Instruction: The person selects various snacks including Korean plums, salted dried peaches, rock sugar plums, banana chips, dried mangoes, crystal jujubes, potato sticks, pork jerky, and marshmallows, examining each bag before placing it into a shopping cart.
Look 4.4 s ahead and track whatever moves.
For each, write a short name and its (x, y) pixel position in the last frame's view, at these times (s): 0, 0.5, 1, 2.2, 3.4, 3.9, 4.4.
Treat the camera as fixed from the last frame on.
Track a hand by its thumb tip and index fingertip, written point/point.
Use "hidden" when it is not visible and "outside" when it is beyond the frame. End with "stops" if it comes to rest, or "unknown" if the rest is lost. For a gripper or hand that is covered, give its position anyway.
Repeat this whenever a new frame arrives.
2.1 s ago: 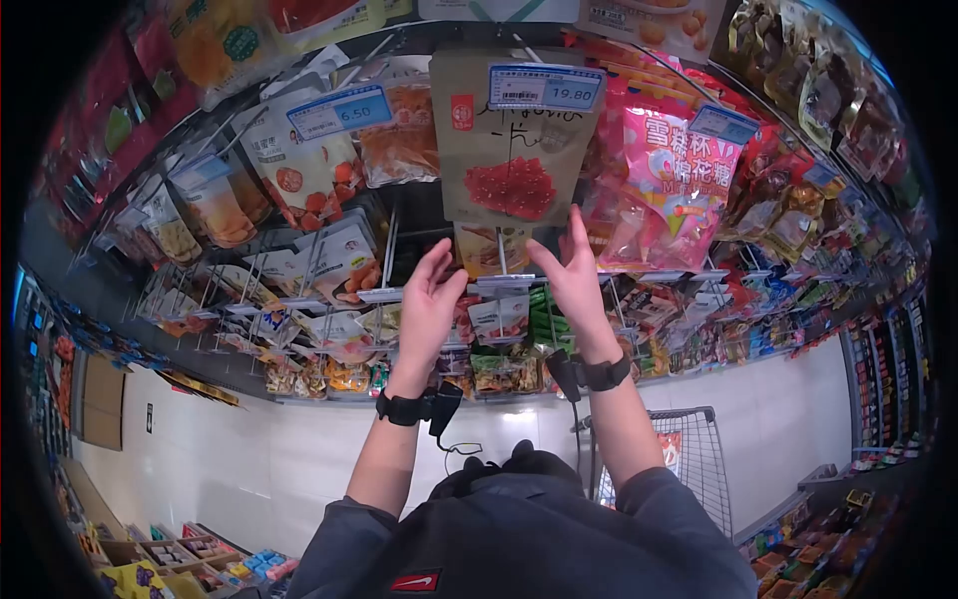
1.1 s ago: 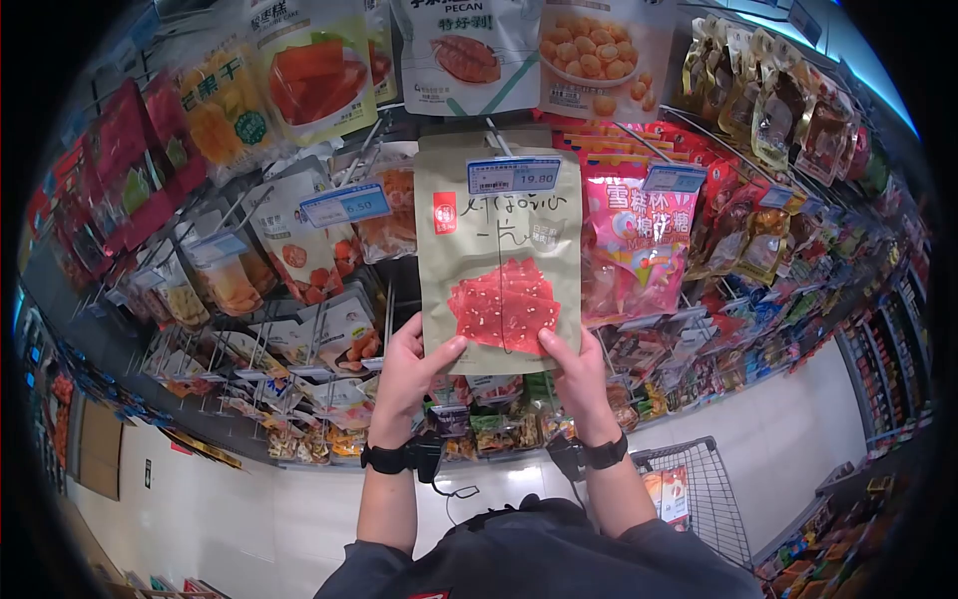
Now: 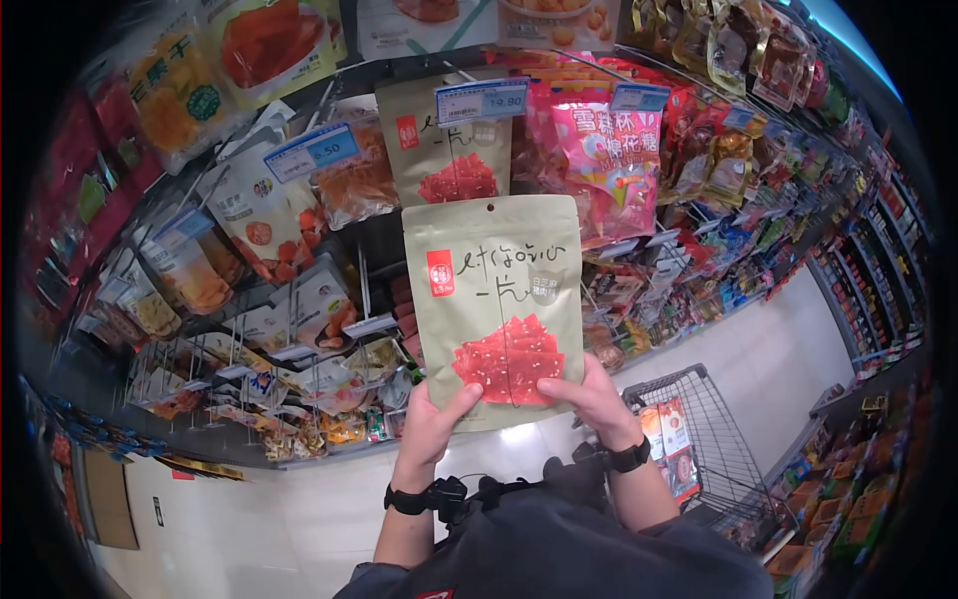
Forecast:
olive-green pork jerky pouch: (497, 310) (539, 306) (545, 306) (531, 361) (553, 345) (577, 348) (543, 353)
left hand: (477, 388)/(477, 366) (529, 390)/(514, 364) (528, 377)/(459, 338) (532, 446)/(501, 379) (531, 419)/(481, 381) (577, 445)/(542, 385) (474, 416)/(457, 390)
right hand: (544, 381)/(535, 360) (577, 370)/(564, 352) (598, 340)/(566, 342) (565, 382)/(552, 342) (595, 378)/(564, 375) (579, 384)/(546, 365) (597, 360)/(578, 331)

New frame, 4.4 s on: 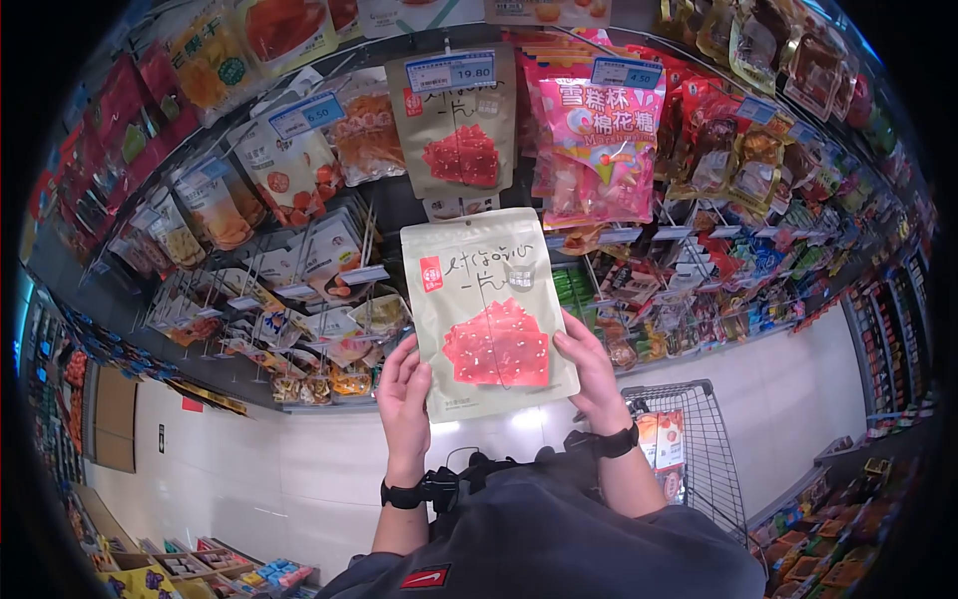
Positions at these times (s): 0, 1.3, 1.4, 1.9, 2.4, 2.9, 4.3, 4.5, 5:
olive-green pork jerky pouch: (486, 311) (468, 348) (460, 324) (485, 351) (455, 321) (488, 361) (670, 466) (662, 478) (675, 480)
left hand: (419, 363)/(414, 338) (424, 367)/(414, 360) (423, 365)/(412, 353) (410, 361)/(432, 347) (404, 361)/(405, 329) (406, 345)/(429, 349) (673, 456)/(675, 443) (663, 469)/(665, 459) (674, 455)/(674, 450)
right hand: (559, 336)/(550, 306) (532, 340)/(524, 330) (532, 339)/(526, 327) (549, 336)/(537, 325) (533, 333)/(519, 314) (559, 360)/(537, 357) (683, 497)/(681, 491) (674, 507)/(671, 503) (682, 510)/(679, 509)

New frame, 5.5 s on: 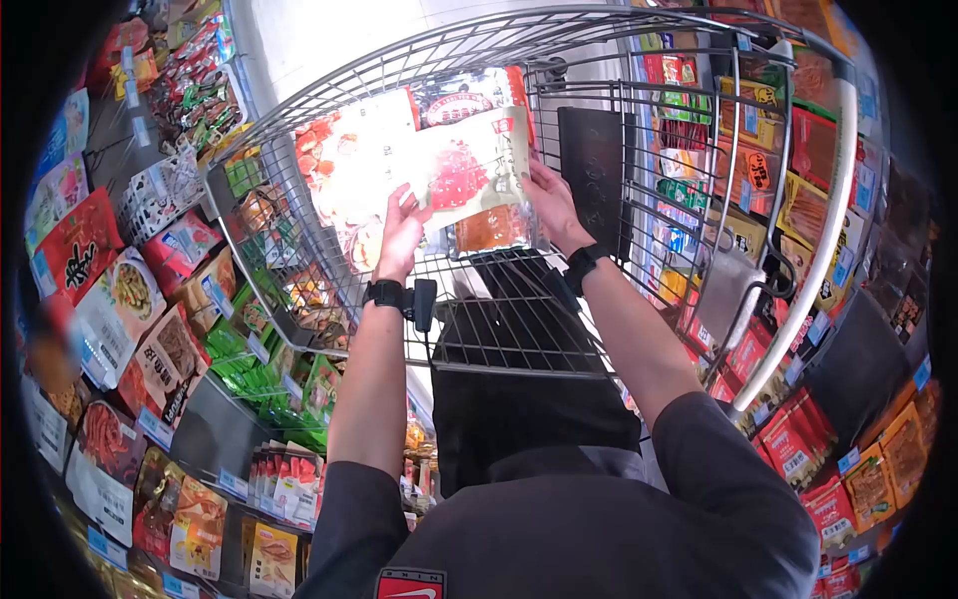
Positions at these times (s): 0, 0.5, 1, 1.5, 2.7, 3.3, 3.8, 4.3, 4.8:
olive-green pork jerky pouch: (467, 168) (486, 157) (481, 166) (481, 166) hidden hidden hidden hidden hidden
left hand: (431, 207)/(410, 186) (445, 209)/(441, 184) (330, 412)/(330, 389) (365, 556)/(356, 539) outside outside outside outside outside
right hand: (522, 175)/(522, 160) (505, 189)/(533, 154) (412, 405)/(413, 359) (422, 393)/(394, 349) outside outside outside outside outside

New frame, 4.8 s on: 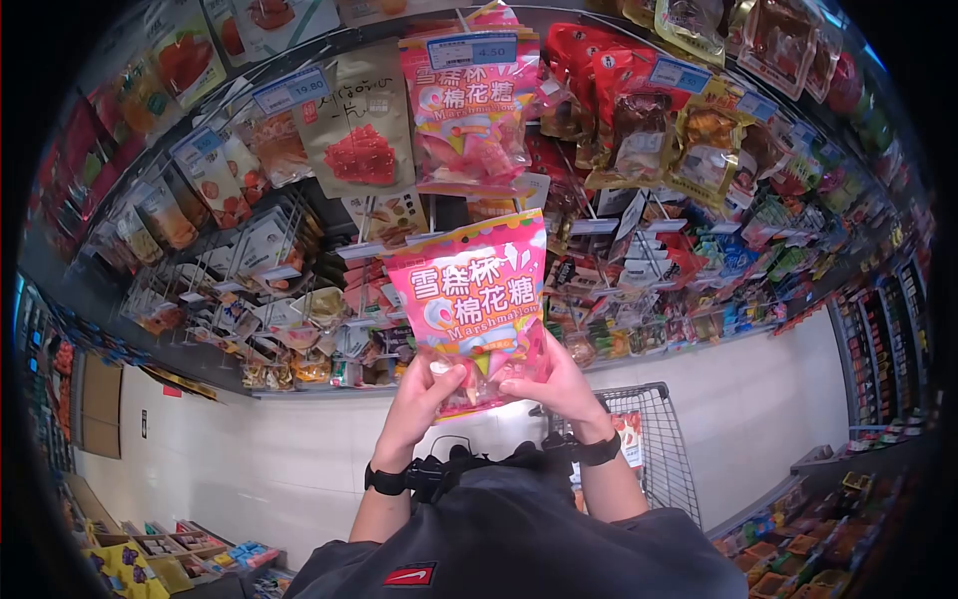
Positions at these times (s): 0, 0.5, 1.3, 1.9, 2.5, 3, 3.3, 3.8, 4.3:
pink marshmallow bag: (474, 311) (476, 302) (525, 308) (456, 287) (454, 291) (472, 296) (477, 285) (434, 285) (467, 307)
left hand: (460, 367)/(458, 350) (446, 362)/(424, 321) (484, 386)/(467, 340) (435, 370)/(413, 315) (427, 366)/(423, 321) (438, 365)/(425, 321) (452, 369)/(434, 328) (441, 358)/(418, 319) (443, 353)/(436, 322)
right hand: (507, 386)/(511, 327) (493, 367)/(502, 319) (559, 345)/(518, 331) (504, 339)/(513, 300) (502, 349)/(494, 311) (503, 350)/(497, 316) (499, 347)/(500, 311) (493, 363)/(479, 328) (508, 333)/(517, 293)

